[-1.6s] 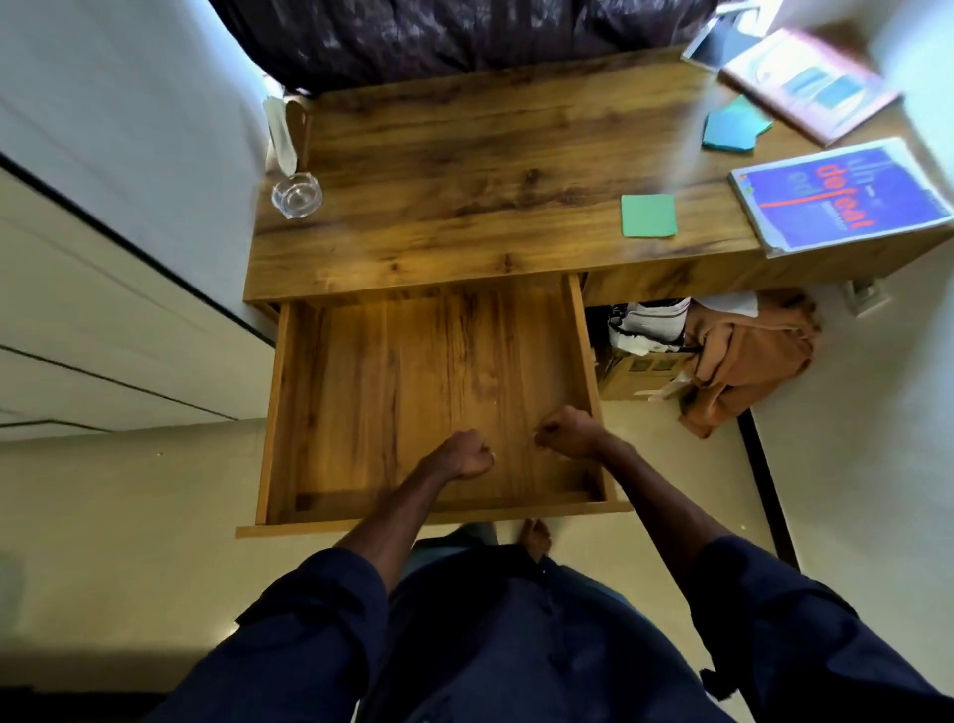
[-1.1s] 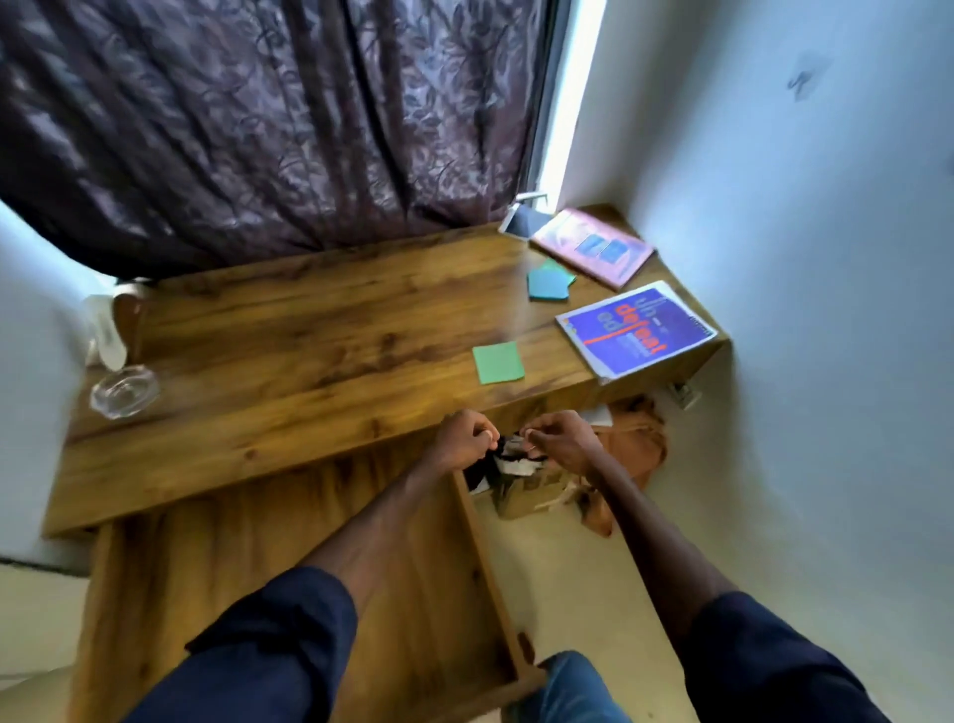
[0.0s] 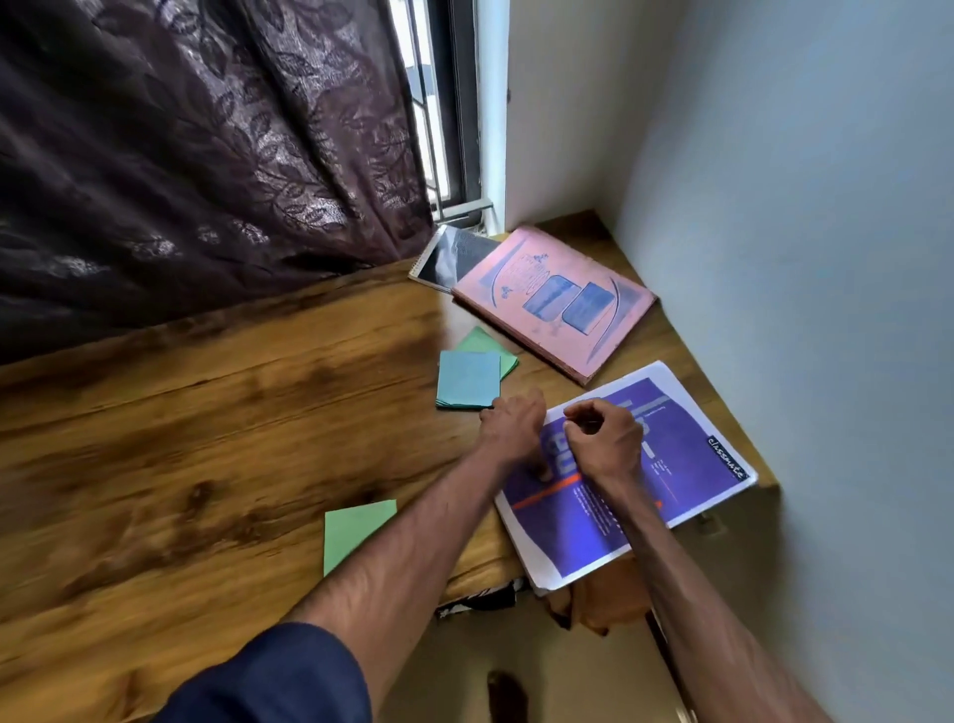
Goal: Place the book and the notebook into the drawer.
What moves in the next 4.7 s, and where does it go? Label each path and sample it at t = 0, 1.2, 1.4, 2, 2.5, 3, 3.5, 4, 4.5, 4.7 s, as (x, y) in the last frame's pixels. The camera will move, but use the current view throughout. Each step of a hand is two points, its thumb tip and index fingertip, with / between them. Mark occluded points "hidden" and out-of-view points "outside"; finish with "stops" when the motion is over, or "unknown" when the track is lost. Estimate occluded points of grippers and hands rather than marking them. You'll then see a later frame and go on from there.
purple 'undefeated' notebook: (623, 470) (483, 410) (485, 416) (387, 529) outside outside outside outside stops
left hand: (545, 477)/(532, 414) (428, 442)/(434, 429) (430, 444)/(431, 428) (328, 587)/(326, 554) outside outside outside outside outside outside
right hand: (571, 425)/(567, 415) (584, 357)/(598, 378) (561, 378)/(544, 421) (447, 554)/(450, 510) outside outside outside outside outside outside

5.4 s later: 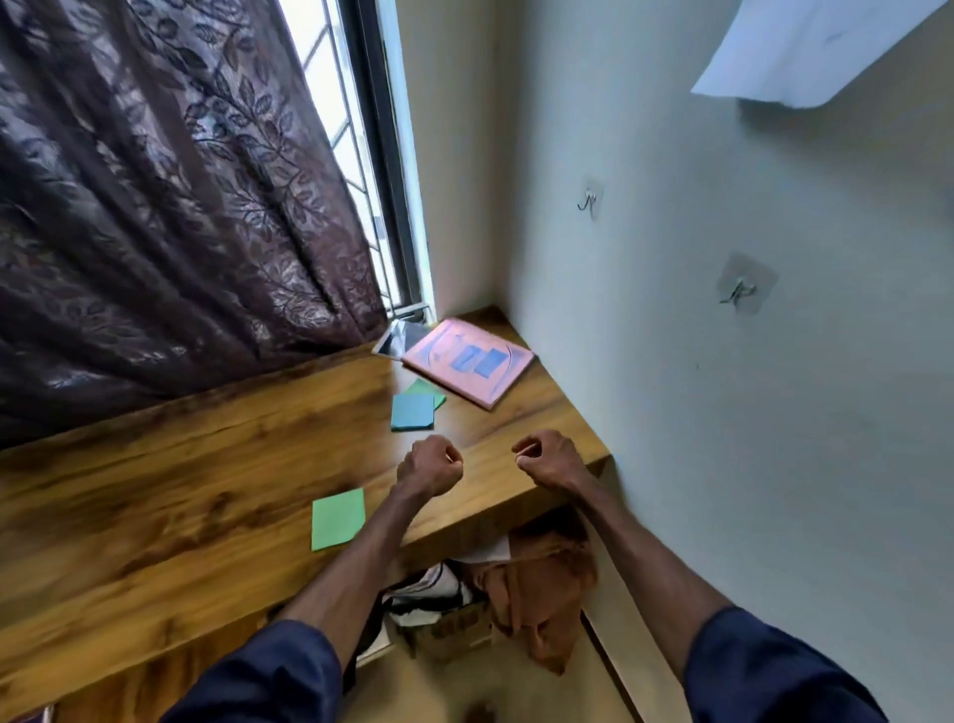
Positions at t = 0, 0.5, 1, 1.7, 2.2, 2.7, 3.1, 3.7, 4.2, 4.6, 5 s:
pink hardcover book: (468, 361) (468, 361) (471, 358) (463, 339) (437, 368) (375, 581) outside outside outside stops
left hand: (458, 469)/(459, 473) (440, 371)/(431, 373) (440, 368)/(408, 351) (450, 349)/(444, 342) (389, 373)/(394, 359) (305, 639)/(297, 606) outside outside outside outside outside
right hand: (521, 463)/(514, 454) (487, 389)/(491, 375) (478, 405)/(481, 374) (495, 362)/(495, 353) (475, 382)/(478, 379) (424, 597)/(431, 582) outside outside outside outside outside

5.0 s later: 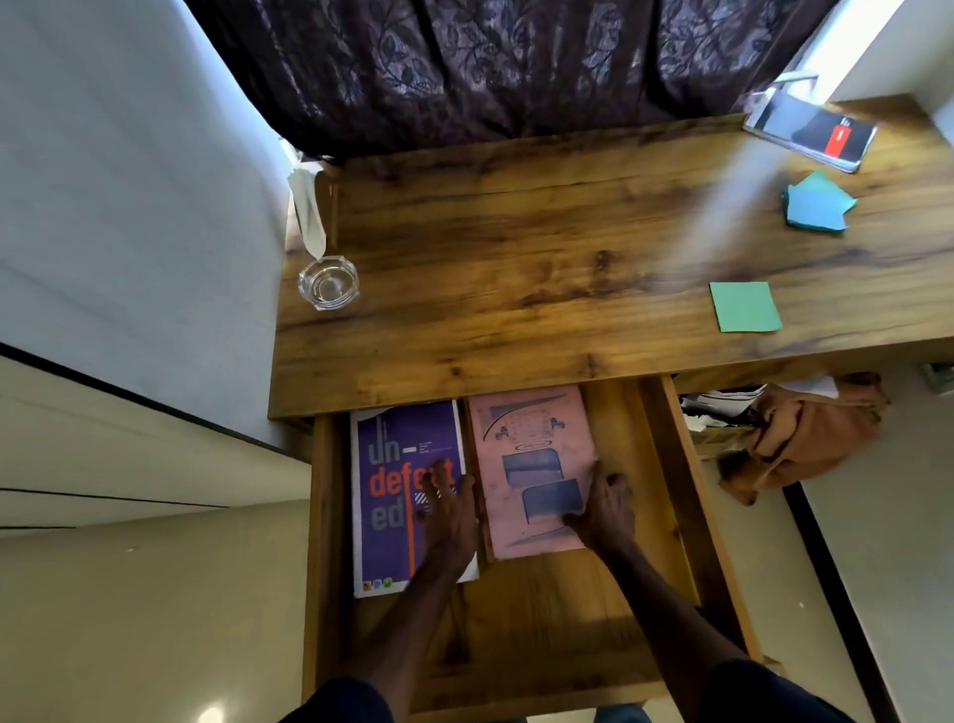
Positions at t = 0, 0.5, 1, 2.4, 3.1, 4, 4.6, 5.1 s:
black spiral notepad with red stripe: (811, 130) (811, 130) (811, 130) (811, 130) (819, 121) (876, 83) (898, 256) (751, 488)
left hand: (465, 520)/(464, 477) (463, 528)/(458, 478) (472, 526)/(457, 481) outside (801, 141)/(761, 124) (878, 56)/(861, 34) (902, 265)/(884, 254) (740, 505)/(691, 483)
right hand: (559, 518)/(599, 465) (548, 526)/(586, 474) (545, 531)/(584, 478) outside (864, 151)/(868, 132) (918, 82)/outside (952, 272)/(947, 259) (813, 504)/(795, 480)

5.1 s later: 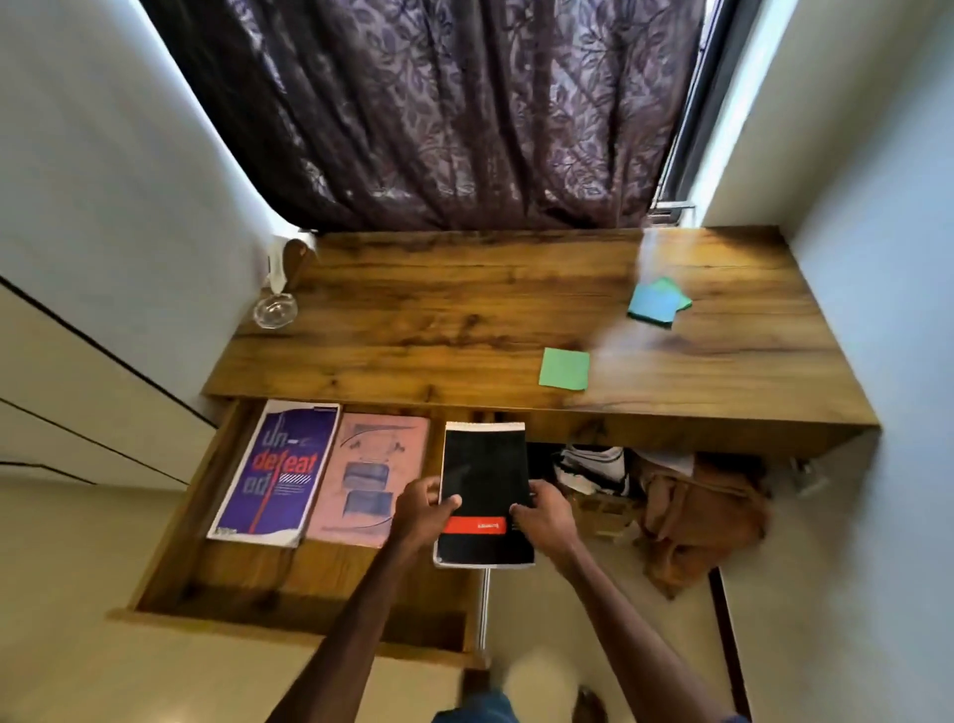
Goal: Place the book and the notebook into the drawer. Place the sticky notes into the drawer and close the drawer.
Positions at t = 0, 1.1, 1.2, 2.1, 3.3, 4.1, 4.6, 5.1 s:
black spiral notepad with red stripe: (484, 493) (431, 485) (433, 486) (441, 476) stops
green sticky note pad: (565, 368) (565, 368) (565, 368) (565, 368) (565, 368) (581, 360) (588, 334) (581, 337)
left hand: (458, 497)/(439, 480) (416, 508)/(419, 492) (413, 506)/(415, 492) (410, 506)/(420, 477) (572, 440)/(576, 447) (583, 366)/(572, 337) (588, 321)/(578, 323) (575, 324)/(566, 327)
right hand: (512, 508)/(514, 491) (424, 534)/(449, 492) (421, 536)/(450, 495) (436, 518)/(456, 479) (630, 462)/(614, 457) (645, 342)/(632, 341) (646, 303)/(659, 280) (658, 302)/(661, 303)

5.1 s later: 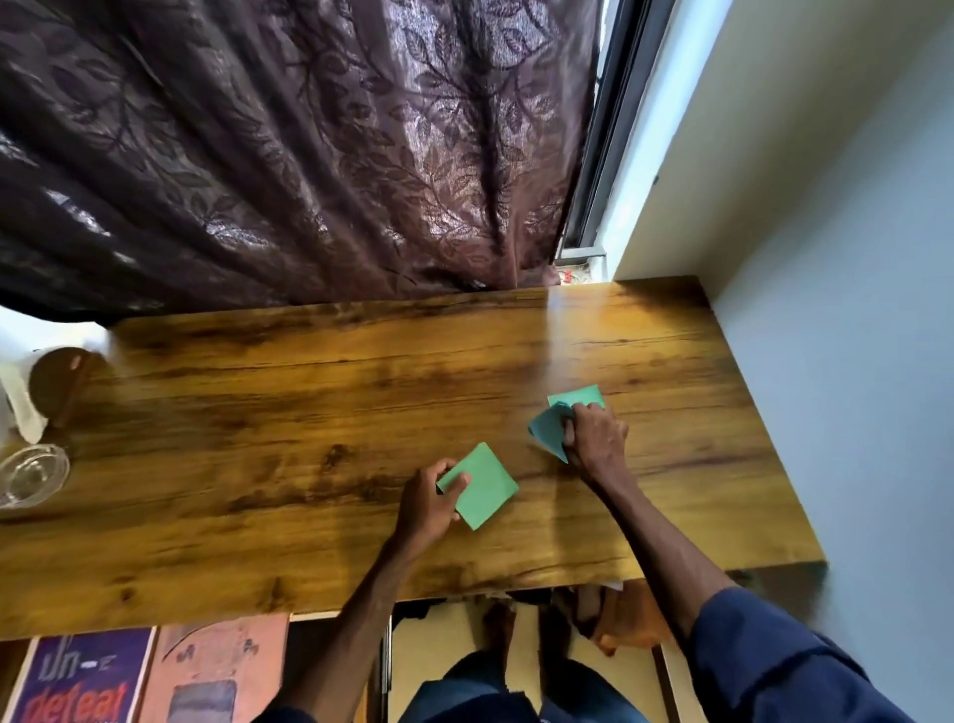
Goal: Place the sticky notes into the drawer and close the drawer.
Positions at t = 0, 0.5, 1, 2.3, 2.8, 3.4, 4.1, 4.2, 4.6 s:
green sticky note pad: (479, 486) (471, 538) outside outside outside outside stops
blue sticky note pad: (553, 431) (566, 507) outside outside outside outside stops
left hand: (468, 475)/(458, 470) (458, 554)/(445, 518) outside outside outside outside outside outside outside
right hand: (572, 422)/(575, 419) (595, 520)/(582, 501) outside outside outside outside outside outside outside

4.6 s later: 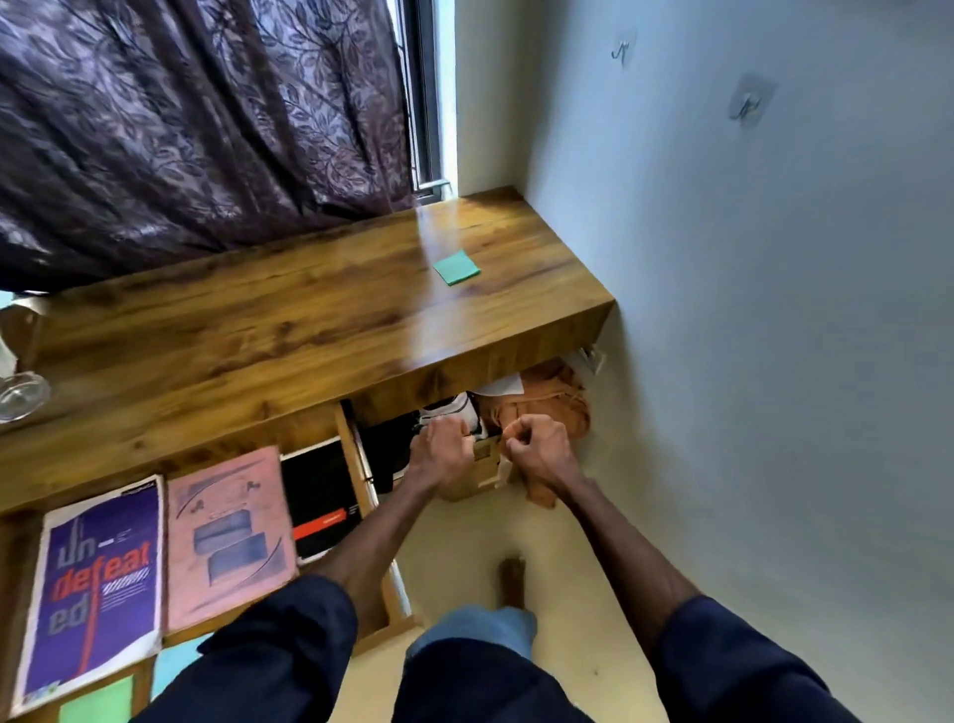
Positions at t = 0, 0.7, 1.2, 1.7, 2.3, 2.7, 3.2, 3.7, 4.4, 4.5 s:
green sticky note pad: (456, 267) (456, 267) (456, 267) (449, 270) (452, 288) (421, 370) (372, 520) (342, 626) (261, 634) (257, 636)
left hand: (467, 438)/(468, 438) (458, 317)/(452, 315) (446, 298)/(421, 276) (441, 303)/(423, 282) (430, 300)/(418, 278) (374, 388)/(385, 381) (356, 534)/(352, 532) (288, 665)/(302, 662) (153, 698)/(174, 686) (144, 694)/(167, 682)
right hand: (512, 444)/(505, 443) (509, 316)/(505, 309) (471, 272)/(472, 262) (454, 271)/(453, 250) (465, 278)/(462, 272) (436, 354)/(437, 347) (387, 494)/(387, 476) (360, 601)/(365, 600) (281, 613)/(288, 603) (276, 617)/(288, 604)

